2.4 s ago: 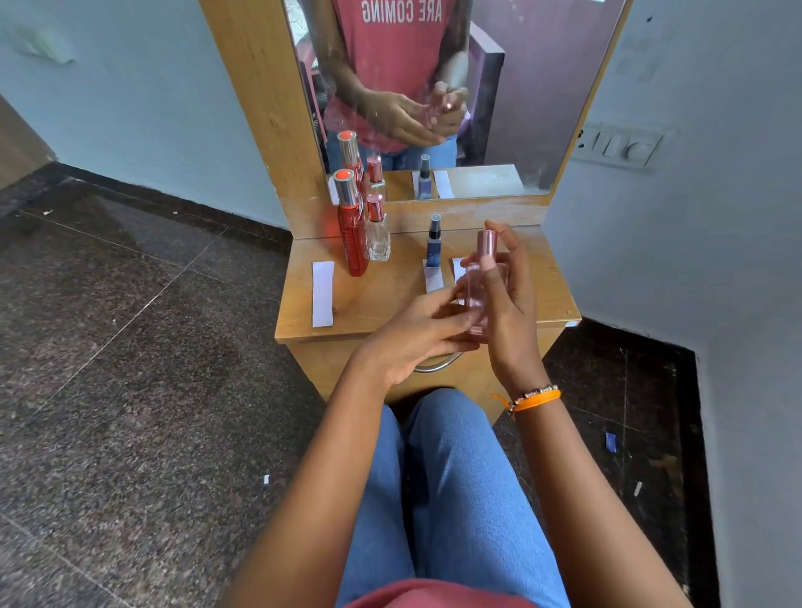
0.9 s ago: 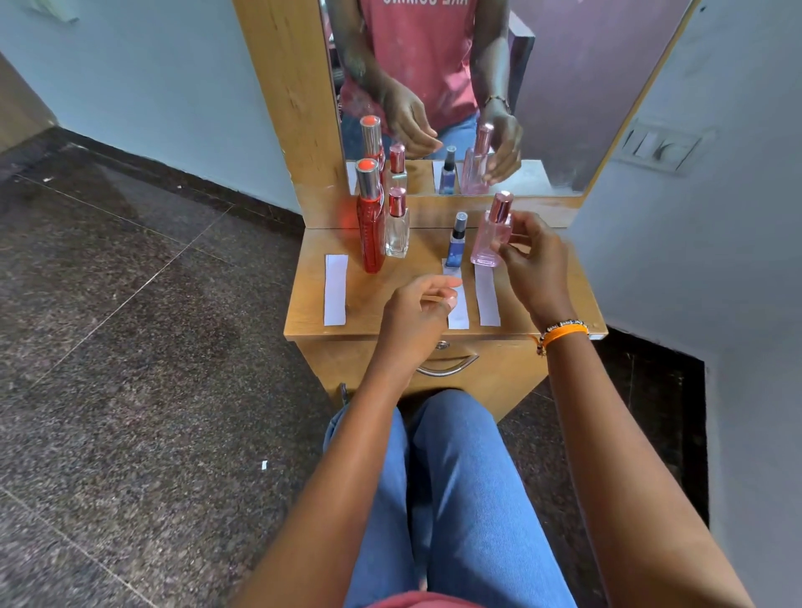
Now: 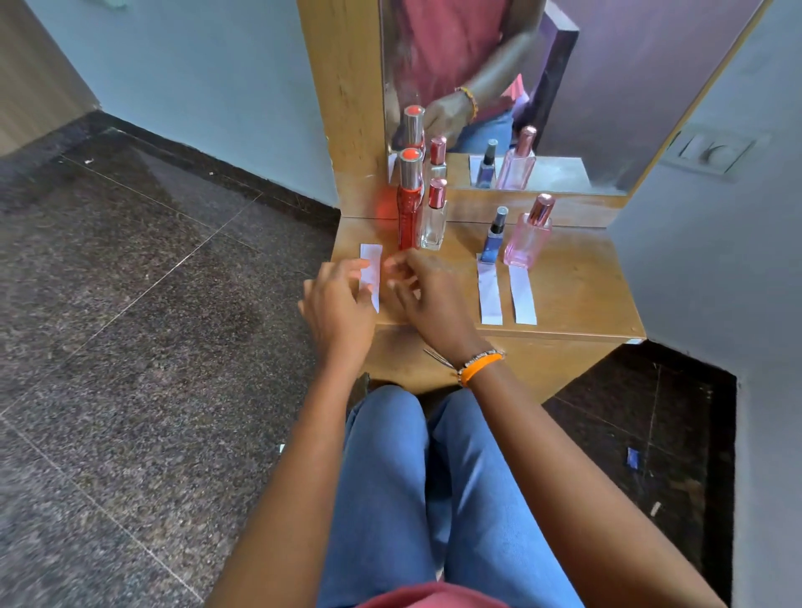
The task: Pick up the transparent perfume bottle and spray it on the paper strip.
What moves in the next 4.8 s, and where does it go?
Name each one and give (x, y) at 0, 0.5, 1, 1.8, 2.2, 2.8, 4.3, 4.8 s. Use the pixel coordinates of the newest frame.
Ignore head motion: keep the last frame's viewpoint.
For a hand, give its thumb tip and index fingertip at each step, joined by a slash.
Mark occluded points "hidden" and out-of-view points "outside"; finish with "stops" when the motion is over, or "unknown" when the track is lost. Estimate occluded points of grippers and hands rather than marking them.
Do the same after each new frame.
white paper strip: (370, 275) (370, 275) (367, 270) (363, 273) (362, 274) (365, 272) (439, 295) (441, 308)
left hand: (365, 285)/(364, 264) (368, 289)/(362, 271) (362, 293)/(361, 271) (366, 288)/(361, 270) (357, 290)/(359, 270) (357, 292)/(356, 269) (446, 279)/(440, 280) (419, 279)/(427, 269)
right hand: (399, 285)/(390, 271) (381, 284)/(377, 253) (379, 287)/(385, 266) (367, 273)/(378, 272) (368, 273)/(374, 269) (376, 278)/(375, 272) (443, 299)/(462, 290) (446, 258)/(455, 230)

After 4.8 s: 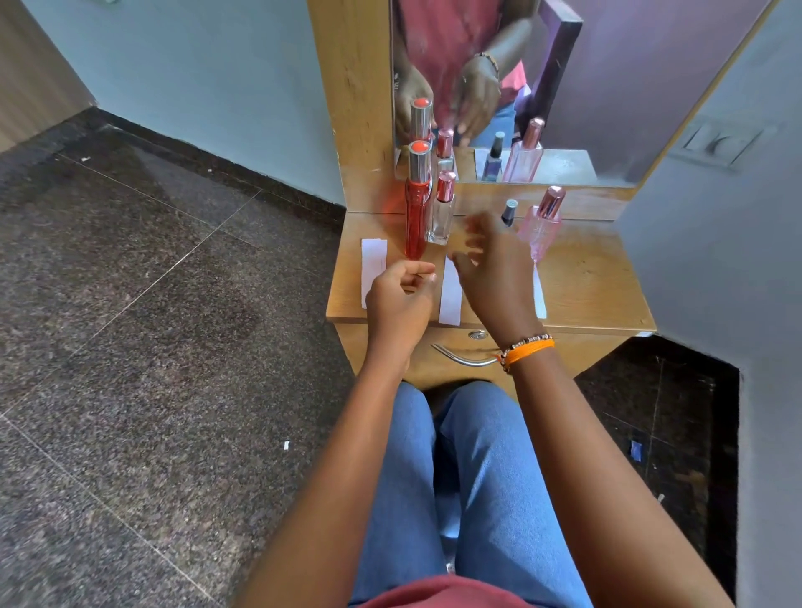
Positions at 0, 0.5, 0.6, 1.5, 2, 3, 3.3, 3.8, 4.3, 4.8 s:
transparent perfume bottle: (439, 222) (442, 222) (452, 223) (450, 271) (459, 268) (514, 261) (507, 272) (531, 284) (539, 289) (532, 292)
rose-gold bottle cap: (446, 187) (451, 189) (464, 188) (505, 258) (483, 294) stops
white paper strip: (451, 291) (451, 291) (451, 291) (451, 291) (451, 291) (456, 279) (454, 303) (465, 309) (474, 306) (471, 305)
left hand: (427, 273)/(435, 263) (421, 266)/(430, 253) (429, 266)/(431, 246) (455, 274)/(445, 248) (458, 267)/(452, 242) (446, 285)/(450, 257) (442, 288)/(451, 260) (458, 265)/(476, 252) (475, 273)/(463, 267) (474, 276)/(477, 272)
right hand: (455, 251)/(463, 224) (457, 217)/(451, 184) (464, 216)/(466, 175) (502, 263)/(507, 249) (485, 286)/(482, 240) (492, 289)/(516, 229) (490, 277)/(494, 250) (532, 260)/(502, 230) (522, 270)/(508, 228) (537, 265)/(512, 225)

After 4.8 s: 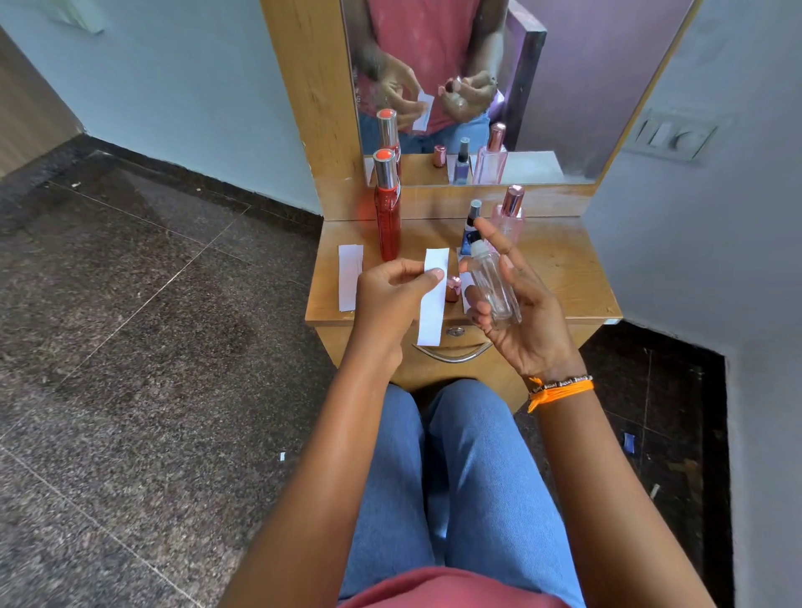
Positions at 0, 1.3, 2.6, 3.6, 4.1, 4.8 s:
transparent perfume bottle: (494, 285) (475, 290) (501, 260) (493, 264) (490, 267) (477, 294)
rose-gold bottle cap: (452, 290) hidden (473, 262) (458, 272) (453, 264) (498, 256)
white paper strip: (432, 298) (444, 312) (429, 302) (428, 278) stops
left hand: (440, 273)/(441, 269) (447, 288)/(448, 273) (433, 287)/(420, 265) (450, 292)/(469, 256) (482, 305)/(488, 289) (471, 316)/(473, 289)
right hand: (495, 259)/(471, 222) (468, 310)/(451, 258) (471, 263)/(508, 222) (459, 268)/(496, 231) (457, 261)/(496, 228) (504, 257)/(490, 227)

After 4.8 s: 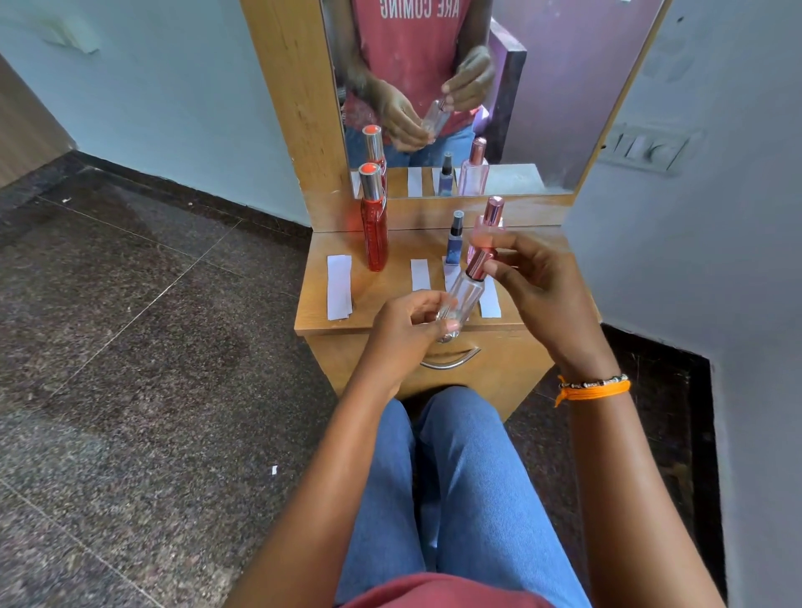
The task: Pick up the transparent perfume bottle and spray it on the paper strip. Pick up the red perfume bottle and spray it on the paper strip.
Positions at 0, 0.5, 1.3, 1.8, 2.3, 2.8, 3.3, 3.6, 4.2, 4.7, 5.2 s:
transparent perfume bottle: (461, 301) (450, 298) (438, 270) (417, 245) stops
rose-gold bottle cap: (479, 263) (467, 260) (461, 233) (424, 212) stops
white paper strip: (338, 287) (338, 287) (338, 287) (338, 287) (338, 287) (338, 287) (338, 287) (341, 287) (336, 281) (346, 276) (399, 299)
left hand: (455, 322)/(458, 296) (445, 316)/(449, 291) (423, 304)/(412, 269) (405, 306)/(411, 276) (405, 304)/(411, 274) (405, 304)/(413, 274) (325, 314)/(327, 290) (327, 317)/(329, 287) (340, 312)/(328, 286) (343, 314)/(329, 288) (374, 265)/(355, 241)
right hand: (485, 264)/(470, 236) (460, 287)/(469, 226) (449, 265)/(451, 205) (440, 237)/(421, 183) (441, 242)/(421, 186) (454, 230)/(431, 158) (364, 299)/(358, 291) (350, 281)/(353, 271) (343, 280)/(350, 278) (362, 278)/(361, 278) (408, 299)/(409, 298)

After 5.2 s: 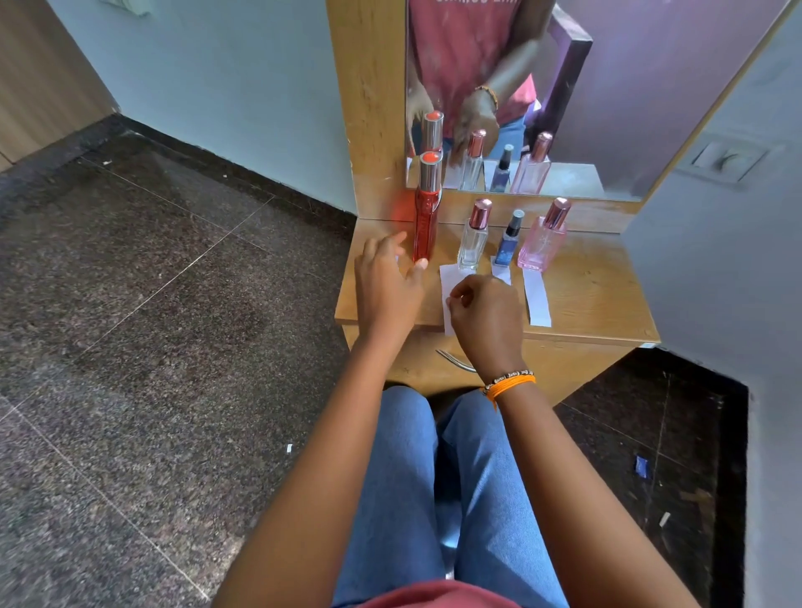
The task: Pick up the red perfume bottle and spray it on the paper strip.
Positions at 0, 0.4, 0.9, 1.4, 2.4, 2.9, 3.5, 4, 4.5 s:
red perfume bottle: (425, 224) (425, 215) (413, 232) (478, 326) (499, 333) (506, 352) (508, 333) (514, 339) (522, 342)
silver cap with red top: (430, 170) (429, 170) (433, 189) (523, 184) (554, 200) (588, 275) (598, 295) stops
white paper strip: (449, 298) (452, 296) (481, 291) (481, 291) (481, 291) (481, 291) (481, 291) (481, 291) (505, 294)
left hand: (423, 260)/(404, 233) (447, 216)/(421, 195) (421, 239)/(411, 207) (497, 318)/(495, 284) (520, 312)/(520, 291) (504, 331)/(516, 311) (503, 304)/(502, 288) (441, 272)/(427, 251) (446, 268)/(439, 254)
right hand: (454, 298)/(453, 297) (453, 296)/(452, 290) (483, 224)/(474, 190) (507, 173)/(526, 199) (535, 193)/(548, 219) (572, 275)/(584, 241) (518, 295)/(535, 245) (493, 322)/(524, 255) (511, 321)/(534, 258)

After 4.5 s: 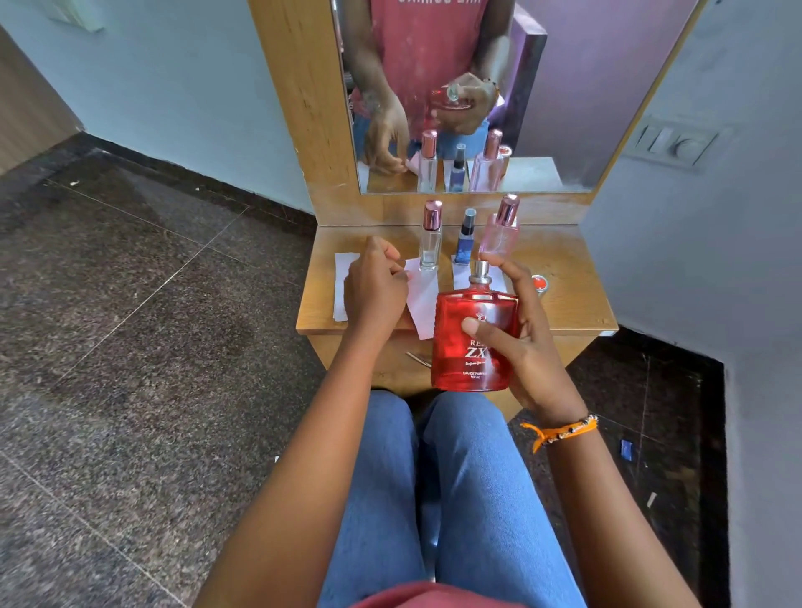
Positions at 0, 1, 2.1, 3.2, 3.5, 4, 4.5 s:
red perfume bottle: (474, 341) (463, 347) (483, 346) (489, 335) (473, 315) (469, 322) (470, 322)
white paper strip: (420, 300) (399, 338) (416, 343) (395, 349) (385, 358) (403, 369) (401, 371)
left hand: (405, 271)/(396, 257) (404, 282)/(409, 275) (412, 277)/(414, 268) (417, 276)/(413, 263) (414, 284)/(418, 271) (432, 301)/(432, 283) (430, 302)/(431, 284)
right hand: (461, 321)/(480, 256) (463, 322)/(449, 278) (436, 327)/(483, 258) (462, 321)/(504, 239) (456, 324)/(453, 261) (461, 327)/(449, 266) (465, 333)/(453, 269)

